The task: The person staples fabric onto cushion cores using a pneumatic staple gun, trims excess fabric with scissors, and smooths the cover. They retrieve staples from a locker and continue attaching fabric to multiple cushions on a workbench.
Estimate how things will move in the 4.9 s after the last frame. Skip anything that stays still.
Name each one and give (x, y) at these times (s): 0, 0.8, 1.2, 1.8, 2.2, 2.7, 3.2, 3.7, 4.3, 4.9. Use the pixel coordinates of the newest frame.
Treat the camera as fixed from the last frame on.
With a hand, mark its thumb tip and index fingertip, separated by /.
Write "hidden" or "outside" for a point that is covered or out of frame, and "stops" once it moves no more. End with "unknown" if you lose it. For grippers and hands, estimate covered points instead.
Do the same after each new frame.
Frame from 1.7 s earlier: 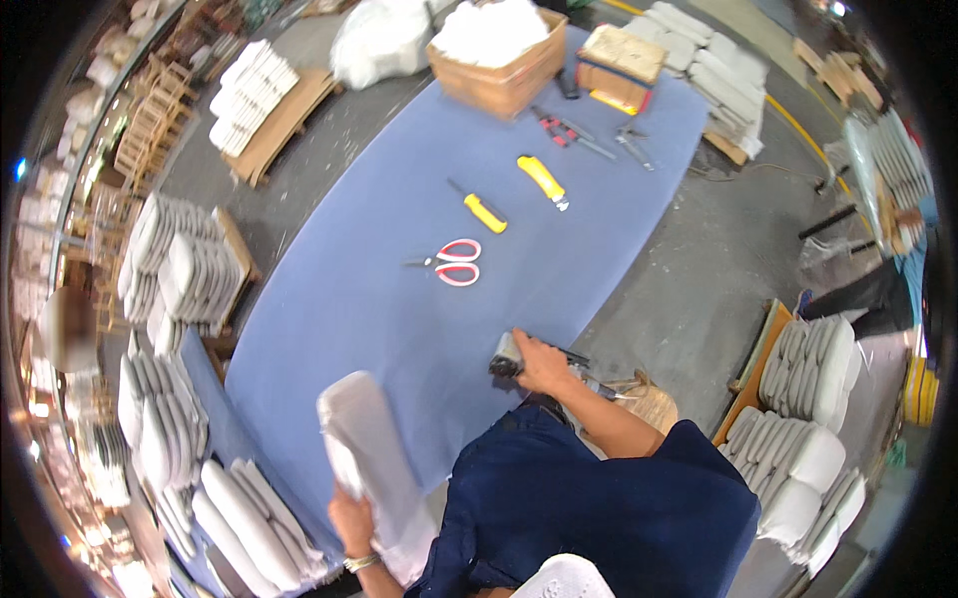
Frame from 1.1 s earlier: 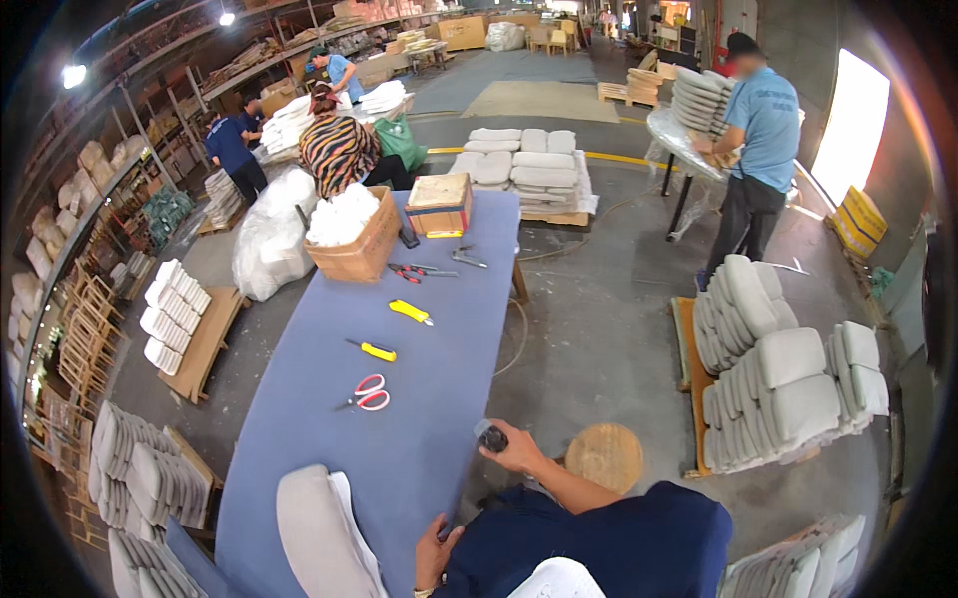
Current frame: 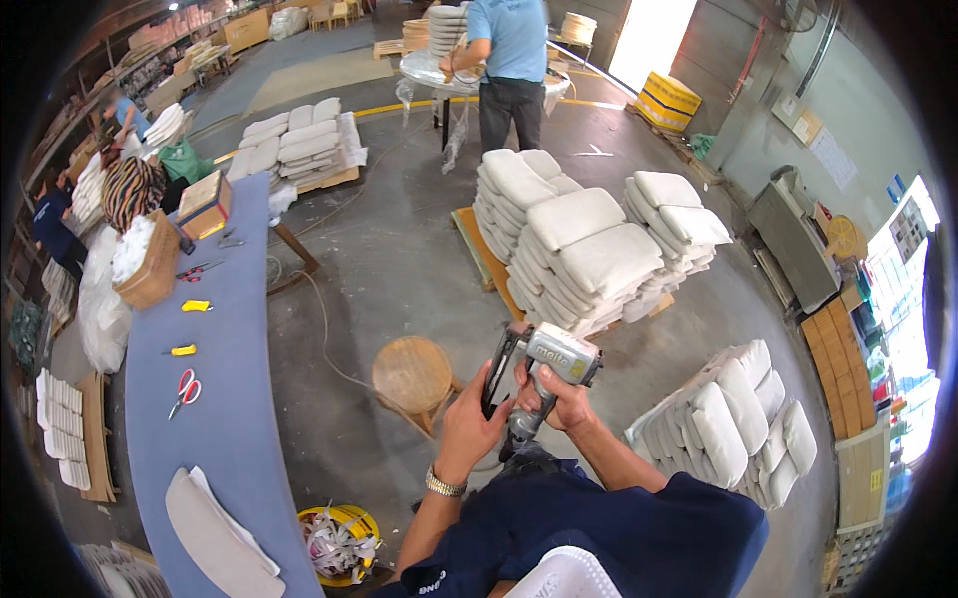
silver pneumatic staple gun: (551, 363) (651, 271) (541, 226) (482, 259) (427, 195) (402, 201) (374, 208) (346, 216) (334, 160) (347, 129)
strip of metal staples: hidden hidden hidden hidden hidden (202, 280) (202, 280) (212, 287) (232, 214) (327, 150)
thin pale air hose: (329, 356) (407, 282) (385, 250) (348, 244) (334, 253) (312, 246) (311, 232) (311, 219) (303, 177) (291, 181)
left hand: (511, 402)/(487, 364) (525, 344)/(511, 336) (421, 276)/(413, 280) (371, 358)/(376, 365) (303, 252)/(300, 261) (239, 271)/(235, 284) (216, 282)/(202, 288) (215, 297)/(201, 290) (235, 222)/(218, 218) (321, 170)/(311, 163)
right hand: (541, 369)/(524, 335) (657, 276)/(645, 268) (536, 235)/(538, 234) (480, 274)/(485, 277) (429, 206)/(433, 207) (387, 188)/(390, 188) (361, 202)/(365, 204) (346, 231)/(351, 216) (339, 177)/(332, 163) (353, 137)/(336, 148)

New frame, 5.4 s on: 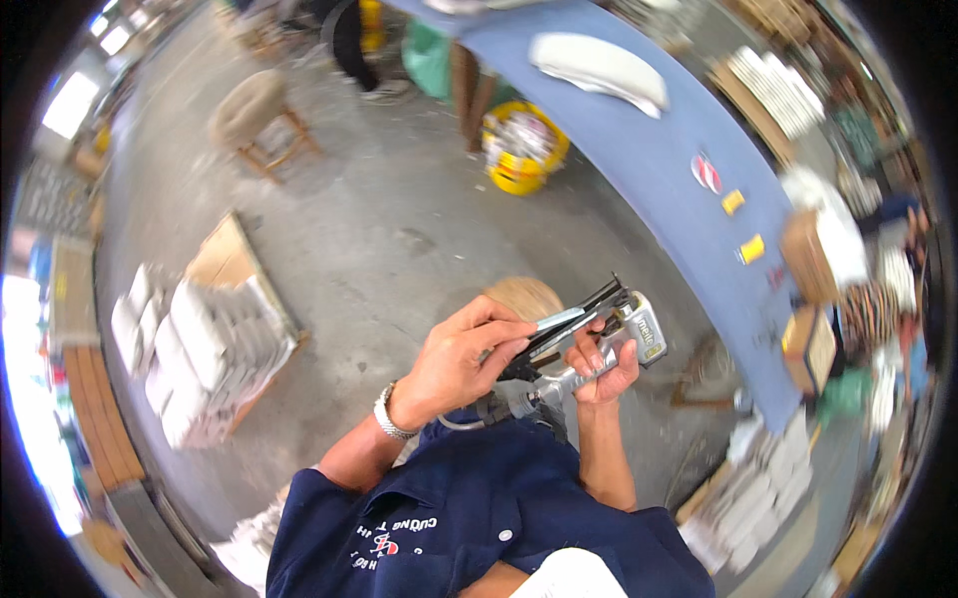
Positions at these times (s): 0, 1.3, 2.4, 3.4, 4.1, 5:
silver pneumatic staple gun: (611, 338) (555, 80) (698, 119) (687, 153) stops
curved grey fabric cushion: (602, 69) (602, 69) (602, 69) (637, 76) (635, 108) (617, 116)
thin pale air hose: (461, 425) (424, 121) (626, 106) (698, 158) hidden hidden
left hand: (521, 345)/(532, 327) (416, 88)/(432, 84) (654, 126)/(678, 109) (601, 66)/(611, 55) (599, 108)/(607, 94) (660, 120)/(663, 110)
right hand: (635, 348)/(612, 298) (593, 78)/(568, 65) (677, 116)/(704, 118) (715, 129)/(717, 129) (663, 106)/(665, 119) (669, 118)/(659, 121)

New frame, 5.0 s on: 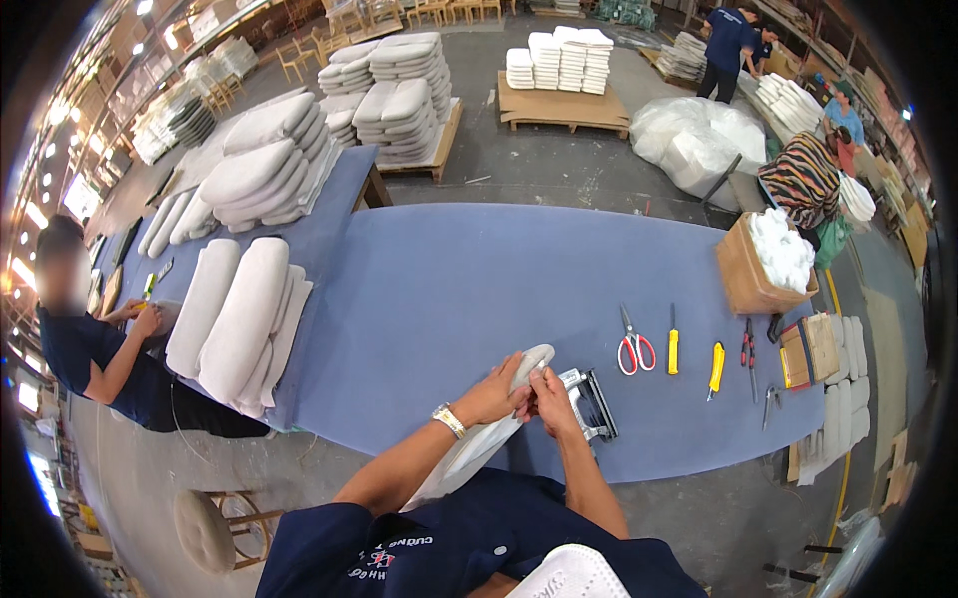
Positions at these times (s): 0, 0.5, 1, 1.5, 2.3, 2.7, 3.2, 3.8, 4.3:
silver pneumatic staple gun: (587, 401) (584, 404) (589, 397) (611, 405) (581, 406) (584, 414) (579, 419) (567, 426) (601, 416)
curved grey fabric cushion: (486, 426) (497, 412) (494, 417) (504, 414) (488, 402) (493, 403) (492, 404) (490, 408) (489, 425)
left hand: (529, 387)/(519, 352) (534, 397)/(516, 361) (540, 401)/(520, 365) (535, 403)/(516, 369) (537, 412)/(522, 370) (538, 419)/(527, 373) (531, 421)/(526, 371) (527, 419)/(519, 370) (478, 469)/(478, 418)
right hand: (535, 371)/(529, 384) (563, 429)/(577, 410) (569, 414)/(587, 384) (591, 425)/(598, 405) (568, 427)/(573, 404) (569, 432)/(571, 407) (566, 438)/(568, 413) (553, 442)/(557, 416) (592, 426)/(608, 398)

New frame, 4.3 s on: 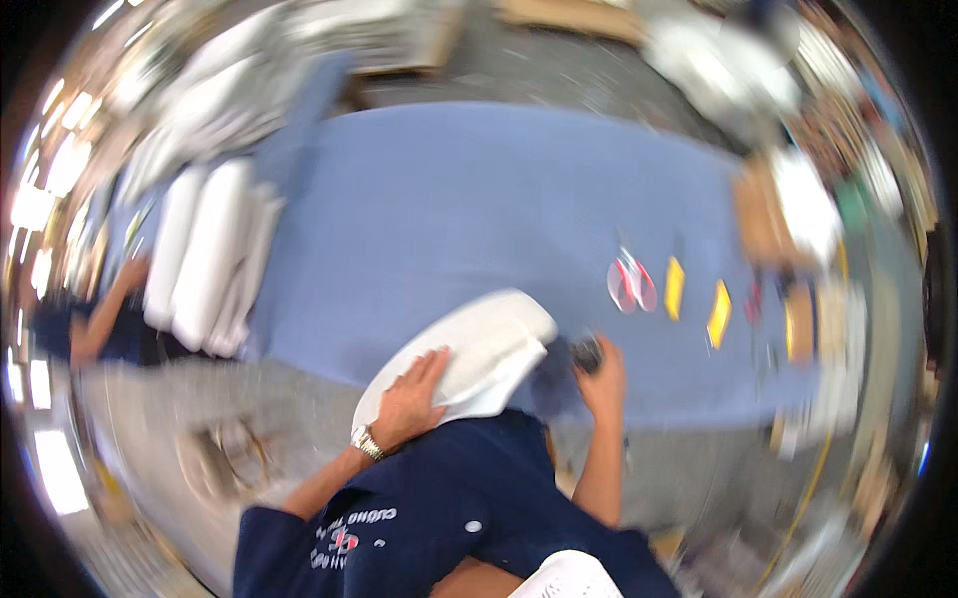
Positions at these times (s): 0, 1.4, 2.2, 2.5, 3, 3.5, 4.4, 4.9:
curved grey fabric cushion: (457, 359) (220, 479) hidden hidden hidden hidden hidden hidden
left hand: (446, 404)/(447, 348) (331, 547)/(331, 542) (330, 550)/(338, 547) (252, 562)/(258, 560) (209, 543)/(214, 543) (203, 541)/(208, 541) (182, 546)/(186, 547) (156, 550)/(158, 551)
right hand: (574, 364)/(596, 334) (317, 564)/(318, 554) (202, 538)/(208, 539) (185, 519)/(185, 513) (151, 530)/(150, 529) (159, 493)/(160, 492) (127, 511)/(128, 510) (151, 509)/(153, 507)

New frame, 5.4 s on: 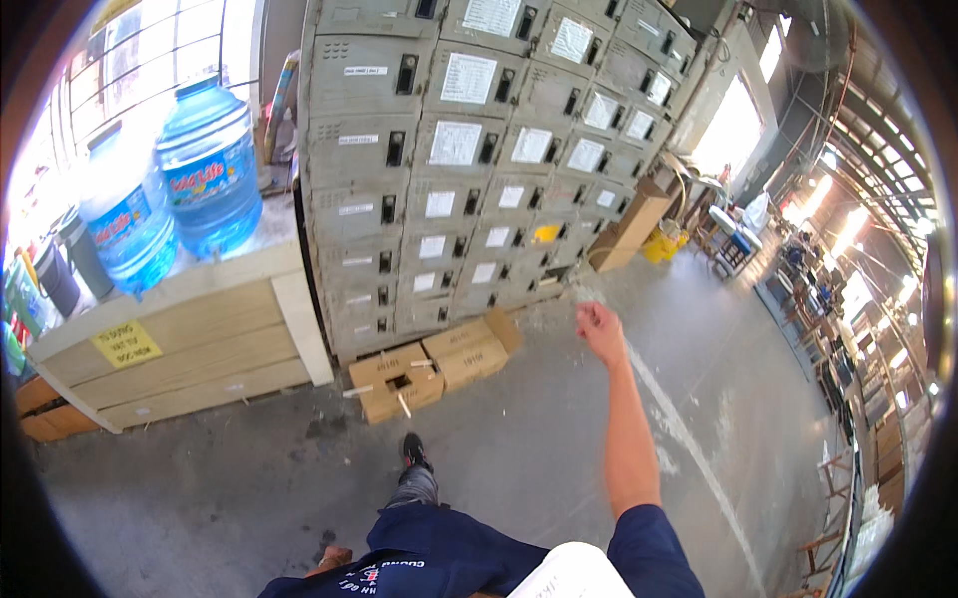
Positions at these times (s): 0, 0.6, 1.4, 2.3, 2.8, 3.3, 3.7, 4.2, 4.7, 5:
grey metal locker door: hidden (470, 18) (461, 5) outside (366, 6) (370, 13) stops
clear plastic bag of colourful packets: hidden hidden hidden (447, 21) (447, 21) (437, 23) (427, 16) (437, 6) (444, 8) (448, 9)
left hand: (347, 556)/(347, 555) (435, 108)/(428, 96) (503, 24)/(518, 12) (479, 7)/outside (398, 10)/outside (458, 41)/(463, 17) (468, 82)/(480, 72) (459, 83)/(465, 69) stops
right hand: (574, 315)/(573, 313) (510, 71)/(511, 52) (533, 36)/(532, 31) (535, 34)/(533, 29) (539, 44)/(537, 39) (427, 13)/(437, 11) (417, 11)/(417, 8) outside outside outside

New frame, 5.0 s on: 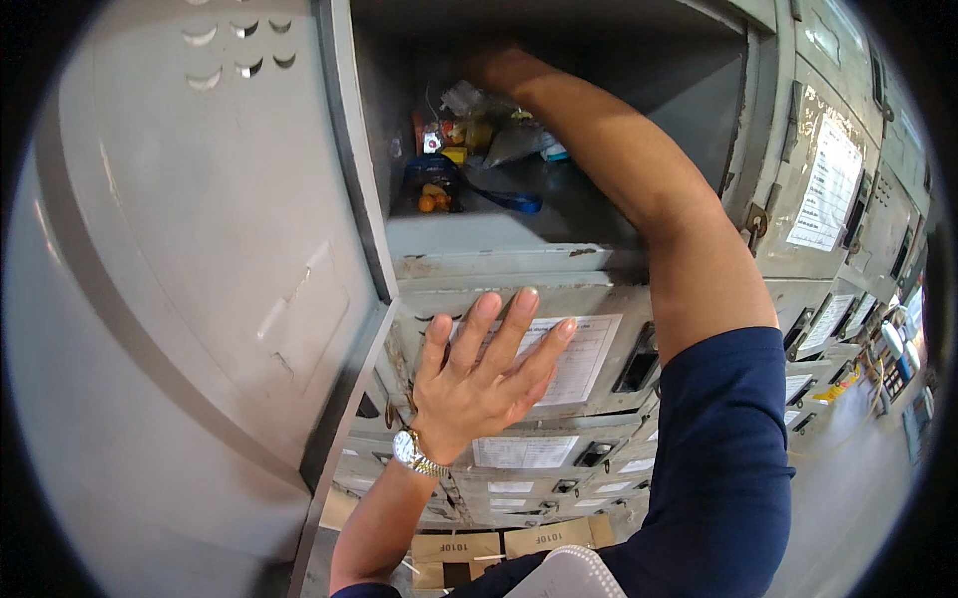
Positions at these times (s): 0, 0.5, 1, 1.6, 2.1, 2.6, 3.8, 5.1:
left hand: (543, 359)/(566, 324) (547, 360)/(563, 323) (538, 361)/(557, 331) (532, 367)/(554, 338) (529, 370)/(552, 340) (520, 369)/(543, 341) (519, 370)/(548, 348) (528, 370)/(550, 346)
right hand: (444, 66)/(447, 60) (434, 119)/(422, 110) (468, 98)/(457, 91) (456, 89)/(445, 78) (478, 91)/(469, 83) (489, 100)/(484, 85) (484, 101)/(484, 82) (481, 100)/(478, 85)

